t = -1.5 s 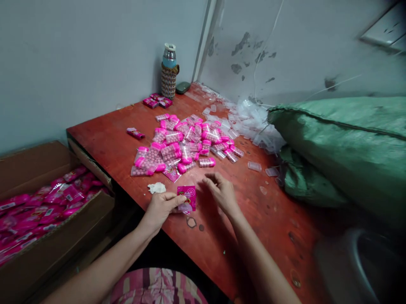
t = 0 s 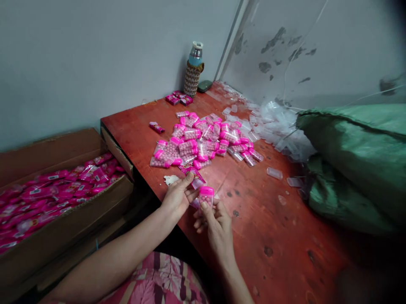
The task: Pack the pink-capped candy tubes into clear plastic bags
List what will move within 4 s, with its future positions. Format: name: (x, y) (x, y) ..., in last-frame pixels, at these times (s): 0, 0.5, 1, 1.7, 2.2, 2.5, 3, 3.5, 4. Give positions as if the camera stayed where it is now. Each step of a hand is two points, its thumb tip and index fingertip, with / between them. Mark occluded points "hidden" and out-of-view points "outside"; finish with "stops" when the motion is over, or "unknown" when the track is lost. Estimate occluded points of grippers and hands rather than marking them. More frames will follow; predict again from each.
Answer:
pink-capped candy tube: (206, 198) (204, 196) (205, 196) (199, 198) (94, 166) hidden hidden hidden hidden
pink printed plastic bag: (194, 179) (200, 179) (204, 180) (197, 180) (89, 173) hidden hidden hidden hidden
pink printed plastic bag: hidden hidden hidden hidden (199, 195) (199, 195) (206, 193) (191, 193) (177, 178)
left hand: (193, 174)/(192, 176) (201, 178)/(200, 182) (209, 189)/(205, 197) (203, 191)/(203, 195) (124, 171)/(145, 166) (198, 199)/(201, 190) (200, 199)/(202, 184) (191, 191)/(191, 195) (175, 174)/(174, 175)
right hand: (204, 203)/(204, 203) (202, 201)/(202, 202) (205, 202)/(203, 204) (204, 207)/(207, 199) (207, 200)/(206, 204) (211, 202)/(209, 207) (210, 192)/(214, 187) (208, 170)/(202, 164) (205, 177)/(205, 170)

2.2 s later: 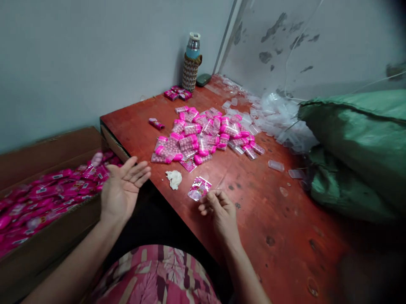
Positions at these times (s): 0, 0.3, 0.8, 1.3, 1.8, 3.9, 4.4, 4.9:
pink-capped candy tube: (202, 158) (202, 158) (202, 158) (202, 158) (201, 165) (198, 195) (197, 192) hidden
pink printed plastic bag: (200, 189) (200, 189) (208, 186) (193, 187) (178, 173) (196, 178) (195, 183) hidden
left hand: (126, 167)/(146, 161) (199, 192)/(202, 184) (202, 192)/(203, 178) (193, 185)/(192, 189) (177, 169)/(176, 170) (203, 189)/(202, 190) (200, 193)/(197, 200) (124, 169)/(129, 162)
right hand: (209, 193)/(207, 197) (213, 195)/(211, 200) (212, 186)/(215, 180) (209, 165)/(202, 159) (206, 171)/(206, 164) unknown

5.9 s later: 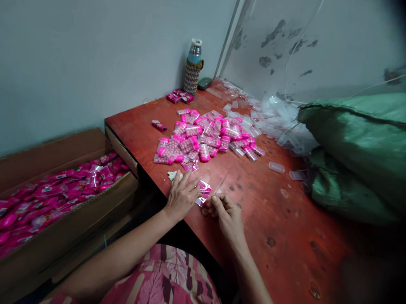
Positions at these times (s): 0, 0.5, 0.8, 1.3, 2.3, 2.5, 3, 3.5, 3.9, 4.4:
pink-capped candy tube: (204, 153) (204, 153) (204, 153) (211, 161) (204, 193) (201, 191) (203, 188) (204, 187) (121, 159) hidden
pink printed plastic bag: (203, 193) (203, 187) (195, 186) (184, 174) (193, 176) (194, 175) (202, 176) (203, 181) (114, 159) hidden
left hand: (201, 193)/(205, 189) (200, 188)/(201, 177) (196, 183)/(195, 189) (183, 171)/(183, 173) (191, 174)/(190, 175) (194, 174)/(192, 179) (205, 183)/(202, 191) (206, 189)/(205, 196) (130, 167)/(144, 166) (200, 194)/(204, 188)
right hand: (215, 196)/(212, 202) (209, 183)/(213, 176) (209, 160)/(204, 156) (212, 163)/(211, 160) (203, 197)/(203, 197) (201, 196)/(202, 196) (203, 196)/(204, 196) (206, 199)/(209, 195) (216, 193)/(215, 198) (217, 194)/(216, 199)

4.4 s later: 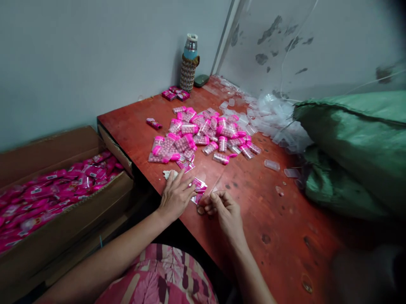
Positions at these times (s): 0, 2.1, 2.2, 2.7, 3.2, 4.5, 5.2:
pink-capped candy tube: (221, 158) (221, 158) (221, 158) (216, 167) (215, 171) (213, 164) (217, 171)
pink printed plastic bag: (198, 190) (195, 188) (193, 188) (186, 183) (191, 177) hidden hidden
left hand: (196, 194)/(200, 188) (195, 188)/(196, 193) (193, 189)/(194, 192) (187, 184)/(185, 187) (193, 181)/(192, 184) unknown
right hand: (213, 193)/(211, 199) (289, 194)/(285, 188) (248, 170)/(246, 166) (225, 173)/(220, 170) (207, 181)/(212, 154) (215, 167)/(210, 163) unknown

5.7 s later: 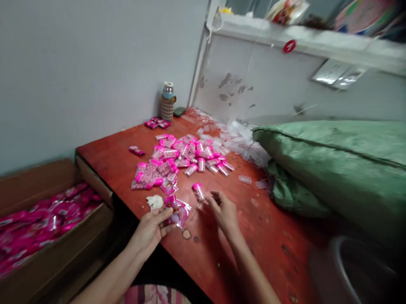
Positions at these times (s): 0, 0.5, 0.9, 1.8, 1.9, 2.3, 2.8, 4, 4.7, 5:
pink-capped candy tube: (199, 193) (198, 192) (186, 212) (188, 212) (187, 211) (181, 209) hidden hidden hidden hidden
pink-capped candy tube: (141, 185) (141, 185) (141, 185) (141, 185) (141, 185) (141, 185) (141, 185) (141, 185) (146, 182) (136, 208)
pink printed plastic bag: (173, 209) (169, 196) (173, 195) (185, 200) (184, 199) (178, 203) hidden hidden hidden hidden
pink printed plastic bag: hidden hidden hidden hidden hidden hidden (180, 213) (154, 215) (116, 200) (120, 196)
left hand: (172, 209)/(172, 210) (166, 197)/(166, 196) (172, 198)/(172, 196) (190, 209)/(190, 217) (189, 209)/(188, 217) (185, 214)/(185, 223) (175, 216)/(173, 203) (158, 211)/(158, 219) (116, 197)/(115, 200) (121, 194)/(121, 195)
right hand: (207, 197)/(207, 193) (196, 193)/(199, 200) (185, 215)/(187, 217) (187, 217)/(189, 219) (187, 218)/(189, 218) (183, 218)/(187, 215) (194, 217)/(194, 223) (161, 197)/(162, 195) (142, 188)/(147, 191) (135, 214)/(137, 218)

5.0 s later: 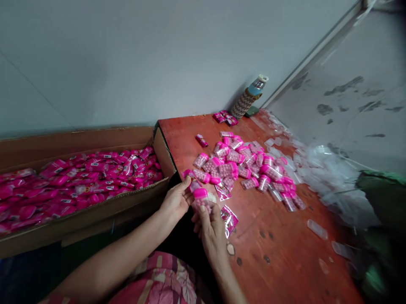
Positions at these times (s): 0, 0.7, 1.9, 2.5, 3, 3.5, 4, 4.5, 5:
pink-capped candy tube: (201, 199) (210, 202) (176, 168) hidden hidden hidden hidden hidden hidden
pink-capped candy tube: (202, 176) (202, 176) (202, 176) (202, 176) (202, 176) (197, 173) (197, 177) (200, 195) (199, 205)
pink printed plastic bag: (190, 181) (209, 185) (173, 165) hidden hidden hidden hidden hidden hidden
pink printed plastic bag: (229, 220) (229, 220) (229, 220) (229, 220) (227, 221) (192, 208) (173, 188) (177, 182) (191, 186)
left hand: (190, 178)/(190, 179) (212, 192)/(207, 197) (175, 174)/(185, 177) (230, 223)/(233, 220) (231, 220)/(230, 217) (197, 205)/(193, 211) (173, 185)/(172, 186) (175, 178)/(175, 179) (190, 182)/(190, 186)
right hand: (203, 207)/(199, 209) (208, 208)/(204, 209) (224, 209)/(221, 209) (257, 230)/(250, 233) (238, 218)/(241, 210) (199, 175)/(196, 169) (191, 183)/(201, 176) (202, 202)/(198, 206) (202, 212)/(196, 216)

